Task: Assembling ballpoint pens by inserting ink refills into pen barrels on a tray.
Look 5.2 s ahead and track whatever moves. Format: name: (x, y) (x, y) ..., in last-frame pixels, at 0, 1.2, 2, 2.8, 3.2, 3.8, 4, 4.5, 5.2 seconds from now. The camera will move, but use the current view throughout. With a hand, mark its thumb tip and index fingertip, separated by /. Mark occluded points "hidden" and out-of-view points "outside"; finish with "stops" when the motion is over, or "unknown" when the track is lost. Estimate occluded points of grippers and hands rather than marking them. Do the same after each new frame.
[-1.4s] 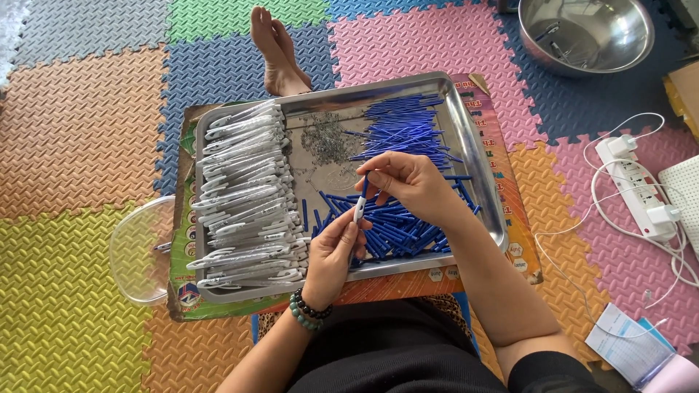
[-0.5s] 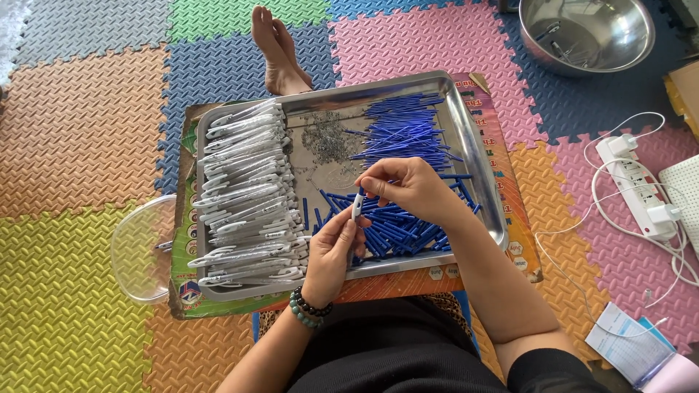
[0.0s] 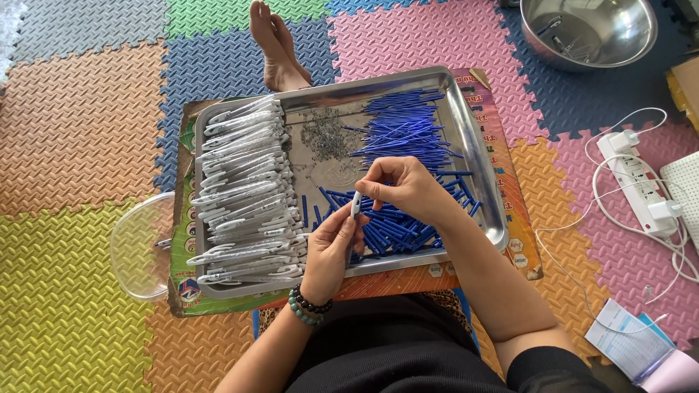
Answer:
white pen barrel: (354, 216) (358, 216) (359, 221) (358, 223) (190, 205) (125, 242) (133, 241) (156, 237) (156, 237)
blue pen plunger tube: (358, 192) hidden hidden hidden (180, 170) hidden hidden hidden hidden
left hand: (349, 221)/(356, 199) (359, 227)/(358, 197) (360, 230)/(360, 201) (359, 231)/(360, 202) (205, 228)/(185, 199) (108, 238)/(76, 241) (150, 228)/(140, 215) (242, 253)/(242, 244) (172, 239)/(176, 226)
right hand: (360, 186)/(361, 191) (361, 176)/(369, 181) (362, 180)/(370, 181) (362, 182)/(371, 182) (365, 169)/(369, 171) (337, 180)/(341, 177) (313, 179)/(323, 172) (314, 179)/(321, 174) (317, 187)/(321, 178)

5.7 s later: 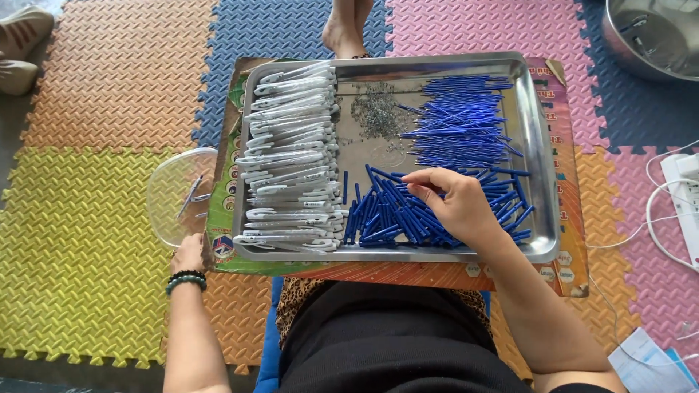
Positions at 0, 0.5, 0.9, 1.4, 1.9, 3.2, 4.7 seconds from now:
white pen barrel: hidden hidden hidden (322, 217) (400, 227) (378, 207) (383, 206)
clear plastic container: (186, 198) (188, 221) (185, 228) (199, 233) stops
left hand: (210, 238)/(209, 236) (218, 263)/(214, 258) (171, 245)/(170, 231) (312, 223)/(292, 196) (405, 228)/(409, 207) (375, 210)/(378, 183) (380, 210)/(384, 181)
right hand: (412, 187)/(402, 177) (416, 190)/(407, 179) (420, 182)/(417, 175) (433, 180)/(434, 168) (414, 199)/(415, 187) (488, 119)/(490, 117) (503, 169)/(504, 167)

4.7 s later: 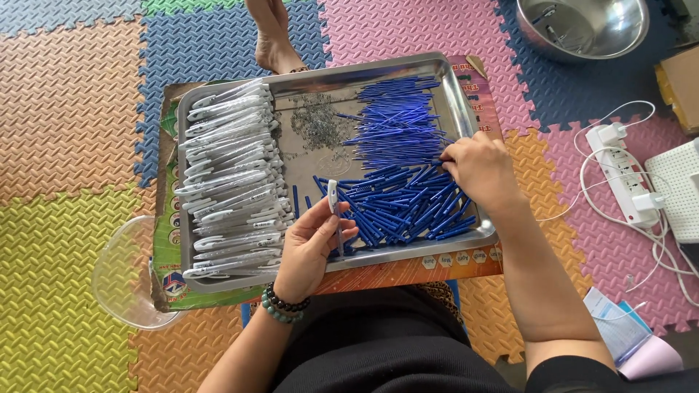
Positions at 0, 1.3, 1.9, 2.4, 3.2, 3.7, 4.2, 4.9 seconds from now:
white pen barrel: (335, 214) (344, 219) (339, 217) (339, 218) (339, 219) (338, 217) (67, 228) hidden
blue pen plunger tube: (446, 164) (352, 177) (344, 177) (344, 182) (345, 185) (342, 184) (43, 202) hidden
left hand: (333, 218)/(332, 190) (341, 229)/(344, 199) (338, 227)/(340, 198) (337, 226)/(339, 198) (338, 225)/(341, 202) (336, 224)/(339, 199) (83, 246)/(65, 230) (143, 231)/(133, 221)
right hand: (445, 164)/(446, 161) (353, 163)/(352, 154) (350, 167)/(343, 166) (347, 178)/(341, 178) (345, 182)/(343, 183) (342, 179)/(341, 178) (357, 185)/(360, 183) (360, 183)/(365, 181)

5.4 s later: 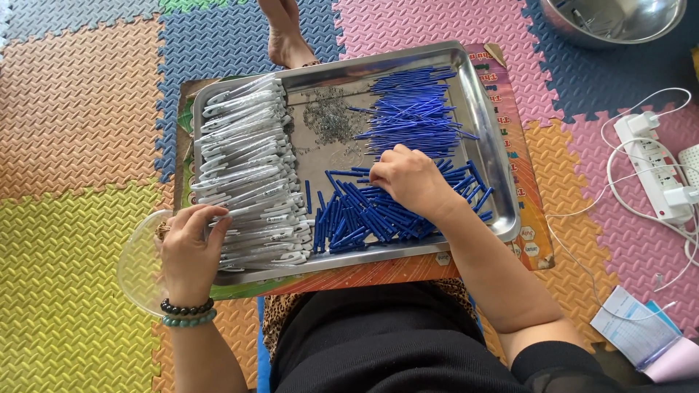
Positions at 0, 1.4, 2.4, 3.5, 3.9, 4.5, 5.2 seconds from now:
white pen barrel: (249, 211) (351, 212) (349, 209) (358, 210) (351, 208) (347, 207) (358, 211)
blue pen plunger tube: hidden hidden hidden hidden hidden (394, 160) (365, 173)
thin blue ink refill: hidden hidden (452, 127) (375, 168) (355, 168) hidden hidden
left hand: (231, 220)/(226, 213) (358, 217)/(350, 196) (350, 211)/(351, 188) (357, 218)/(359, 191) (348, 210)/(350, 184) (339, 208)/(344, 185) (352, 214)/(357, 189)
right hand: (372, 182)/(380, 181) (351, 189)/(350, 181) (473, 131)/(475, 128) (386, 145)/(391, 113) (378, 140)/(381, 137) (396, 162)/(394, 159) (375, 161)/(366, 146)

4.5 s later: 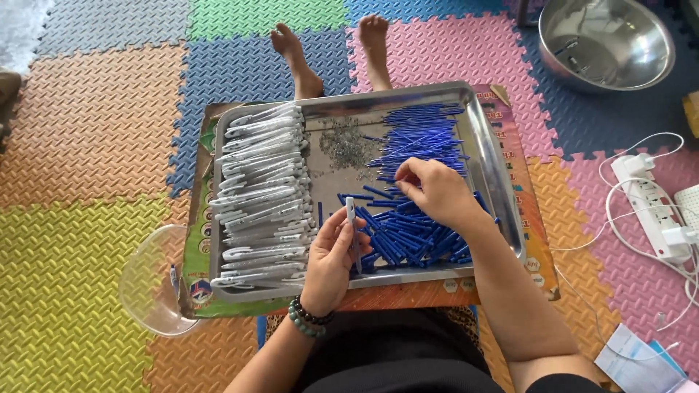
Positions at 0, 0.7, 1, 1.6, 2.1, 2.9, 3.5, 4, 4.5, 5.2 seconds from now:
white pen barrel: (353, 227) (364, 231) (364, 232) (358, 229) (357, 227) (353, 227) (110, 253) hidden hidden hidden
white pen barrel: hidden hidden hidden hidden hidden hidden hidden (273, 248) (316, 218) (359, 238)
blue pen plunger tube: (400, 184) (375, 195) (373, 193) (366, 191) (363, 194) (358, 196) (102, 237) hidden hidden hidden
left hand: (346, 227)/(351, 206) (358, 234)/(363, 210) (360, 234)/(366, 211) (354, 230)/(360, 207) (352, 229)/(358, 206) (351, 229)/(356, 206) (116, 263)/(101, 252) (263, 266)/(261, 248) (297, 242)/(309, 215) (367, 245)/(360, 225)
right hand: (402, 186)/(400, 183) (385, 184)/(378, 169) (372, 181)/(369, 170) (373, 177)/(368, 171) (364, 185)/(360, 181) (362, 192)/(358, 187) (364, 175)/(353, 163) (367, 179)/(367, 174) (364, 180)/(366, 170) (364, 220)/(363, 208)

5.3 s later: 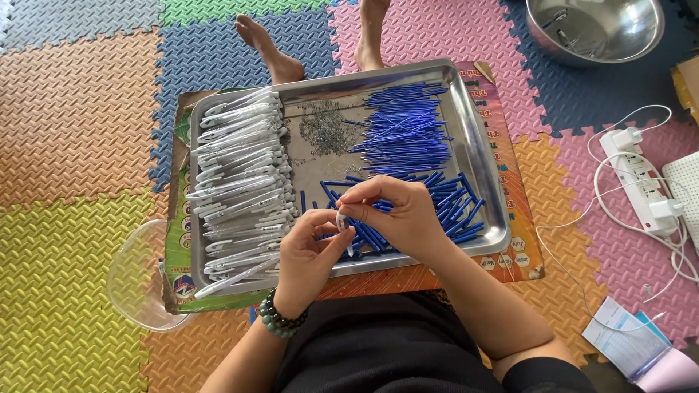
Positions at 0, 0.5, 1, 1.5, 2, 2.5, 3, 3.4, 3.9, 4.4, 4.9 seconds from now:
blue pen plunger tube: hidden hidden hidden hidden hidden hidden (406, 163) (354, 185) (355, 190) (356, 177) (350, 183)
thin blue ink refill: hidden hidden (391, 154) (371, 168) (362, 173) hidden hidden hidden hidden hidden hidden
left hand: (352, 234)/(344, 214) (341, 228)/(334, 205) (343, 220)/(334, 189) (349, 227)/(340, 193) (354, 230)/(347, 197) (348, 225)/(339, 192) (345, 223)/(336, 190) (350, 227)/(341, 193) (352, 229)/(345, 196) stops
right hand: (345, 210)/(342, 199) (401, 139)/(398, 139) (408, 154)/(413, 153) (399, 149)/(391, 148) (369, 141)/(370, 146) (422, 158)/(424, 156) (403, 162)/(400, 160) (360, 182)/(357, 181) (361, 191)/(361, 190) (355, 188)/(351, 180) (356, 173)/(347, 168)

